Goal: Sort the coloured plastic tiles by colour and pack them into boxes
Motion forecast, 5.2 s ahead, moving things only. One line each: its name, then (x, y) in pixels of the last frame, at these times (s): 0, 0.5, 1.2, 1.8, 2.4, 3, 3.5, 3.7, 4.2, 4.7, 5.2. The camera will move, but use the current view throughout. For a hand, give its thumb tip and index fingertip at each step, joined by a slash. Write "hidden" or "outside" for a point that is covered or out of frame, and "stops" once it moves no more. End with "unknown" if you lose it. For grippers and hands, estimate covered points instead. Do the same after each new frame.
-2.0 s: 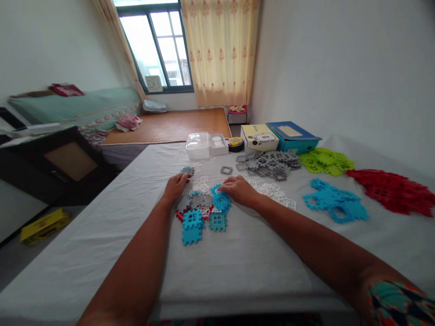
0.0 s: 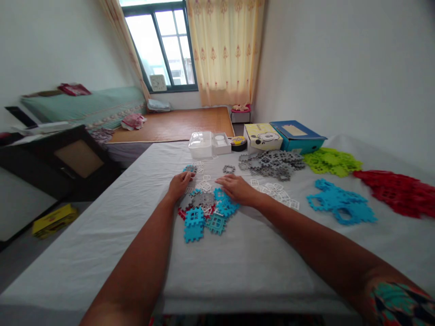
blue tile with small opening: (222, 196) (222, 196) (222, 196) (222, 196) (222, 196) (222, 196) (232, 198) (288, 181) (316, 192) hidden hidden
blue open frame tile: (232, 207) (232, 207) (232, 207) (239, 208) (241, 199) hidden hidden hidden hidden hidden hidden
blue lattice tile: (224, 209) (224, 209) (224, 209) (224, 209) (224, 209) (224, 209) (224, 209) (224, 209) (224, 209) (234, 211) hidden
right hand: (223, 188)/(217, 182) (222, 184)/(221, 182) (220, 192)/(216, 187) (242, 204)/(229, 195) (238, 196)/(233, 192) (255, 194)/(247, 189) (238, 199)/(235, 196) (285, 188)/(283, 179) (245, 218)/(236, 201) (232, 216)/(228, 196) (282, 191)/(281, 178)

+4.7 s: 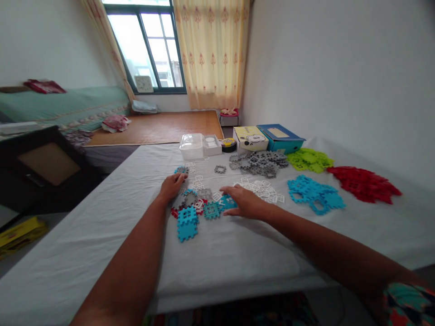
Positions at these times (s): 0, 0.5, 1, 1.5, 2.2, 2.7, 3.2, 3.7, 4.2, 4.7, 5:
teal window tile: (211, 211) (211, 211) (217, 210) (294, 181) hidden hidden hidden hidden hidden hidden hidden
small white square insert: hidden (224, 202) (224, 202) (224, 202) (224, 202) (224, 202) (224, 202) (222, 203) (237, 180) hidden hidden
grey square tile: (205, 194) (205, 194) (205, 194) (205, 194) (205, 194) (205, 194) (205, 194) (205, 194) (205, 194) (204, 193) (231, 162)
right hand: (224, 213)/(220, 194) (269, 187)/(267, 175) (214, 223)/(209, 207) (281, 187)/(280, 176) (230, 208)/(225, 204) (255, 187)/(250, 180) (217, 198)/(217, 192) (222, 209)/(218, 204) (233, 179)/(234, 180) (207, 204)/(203, 195) (232, 171)/(232, 163)

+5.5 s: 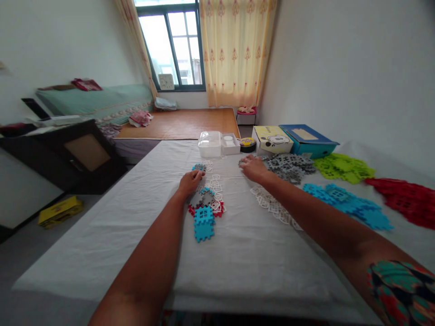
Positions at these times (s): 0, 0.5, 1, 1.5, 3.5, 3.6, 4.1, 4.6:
grey arch tile: (205, 197) (206, 195) (246, 166) (268, 164) hidden hidden hidden hidden
blue cut-out tile: hidden hidden (205, 193) (205, 193) (208, 195) (208, 193) (315, 183) hidden
left hand: (202, 173)/(205, 176) (201, 172)/(205, 175) (202, 172)/(204, 175) (202, 172)/(204, 175) (201, 172)/(205, 175) (201, 172)/(205, 175) (201, 170)/(203, 173) (186, 165)/(192, 167)
right hand: (237, 174)/(236, 172) (210, 206)/(202, 194) (247, 166)/(246, 163) (277, 152)/(283, 140) (211, 200)/(201, 193) (211, 200)/(202, 189) (311, 185)/(310, 179) (228, 186)/(224, 179)

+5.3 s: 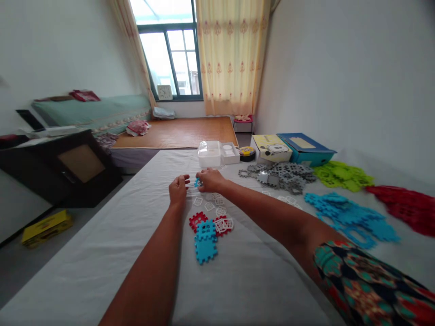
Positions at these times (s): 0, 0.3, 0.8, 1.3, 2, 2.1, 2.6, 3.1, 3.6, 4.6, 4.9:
blue window tile: (205, 230) (205, 230) (205, 230) (205, 230) (205, 230) (205, 230) (205, 230) (205, 218) (216, 211) (344, 201) hidden
solid blue square tile: (206, 250) (206, 250) (206, 250) (206, 250) (206, 250) (206, 250) (206, 250) (205, 227) (208, 213) stops
blue square frame tile: (198, 183) (234, 207) (234, 207) (234, 207) (234, 209) (240, 210) hidden hidden hidden hidden hidden
left hand: (183, 175)/(188, 176) (186, 176)/(190, 177) (190, 178)/(194, 179) (192, 178)/(196, 180) (195, 179)/(199, 182) stops
right hand: (198, 189)/(197, 179) (259, 196)/(256, 187) (316, 190)/(313, 183) (312, 202)/(307, 194) (237, 221)/(232, 211) (243, 217)/(238, 205) (296, 206)/(290, 196) (211, 236)/(203, 226) (217, 219)/(213, 210) (335, 201)/(337, 193) (294, 210)/(290, 197)

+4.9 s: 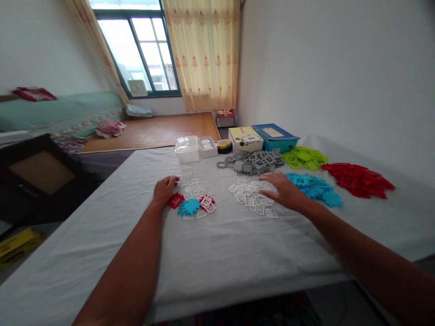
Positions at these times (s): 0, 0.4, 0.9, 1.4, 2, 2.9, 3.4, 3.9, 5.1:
solid blue square tile: (190, 206) (191, 207) (284, 178) hidden hidden hidden hidden hidden hidden
white window insert: (208, 205) (208, 205) (208, 205) (208, 205) (201, 202) (214, 189) hidden hidden hidden
white window insert: hidden hidden hidden hidden hidden (204, 203) (206, 205) (227, 192) hidden
right hand: (261, 192)/(258, 181) (190, 219)/(188, 203) (282, 184)/(281, 171) (236, 199)/(230, 192) (206, 205)/(205, 206) (215, 192)/(213, 194) (205, 213)/(203, 206) (220, 188)/(223, 191) (187, 167)/(194, 168)

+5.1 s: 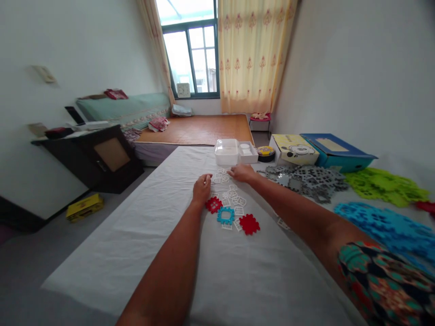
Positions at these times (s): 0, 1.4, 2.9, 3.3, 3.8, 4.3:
left hand: (209, 176)/(213, 176) (226, 179)/(229, 186) stops
right hand: (227, 170)/(232, 171) (266, 191)/(265, 188) (267, 198)/(263, 197) (248, 217)/(242, 216) (267, 197)/(266, 199) (261, 210)/(260, 210)

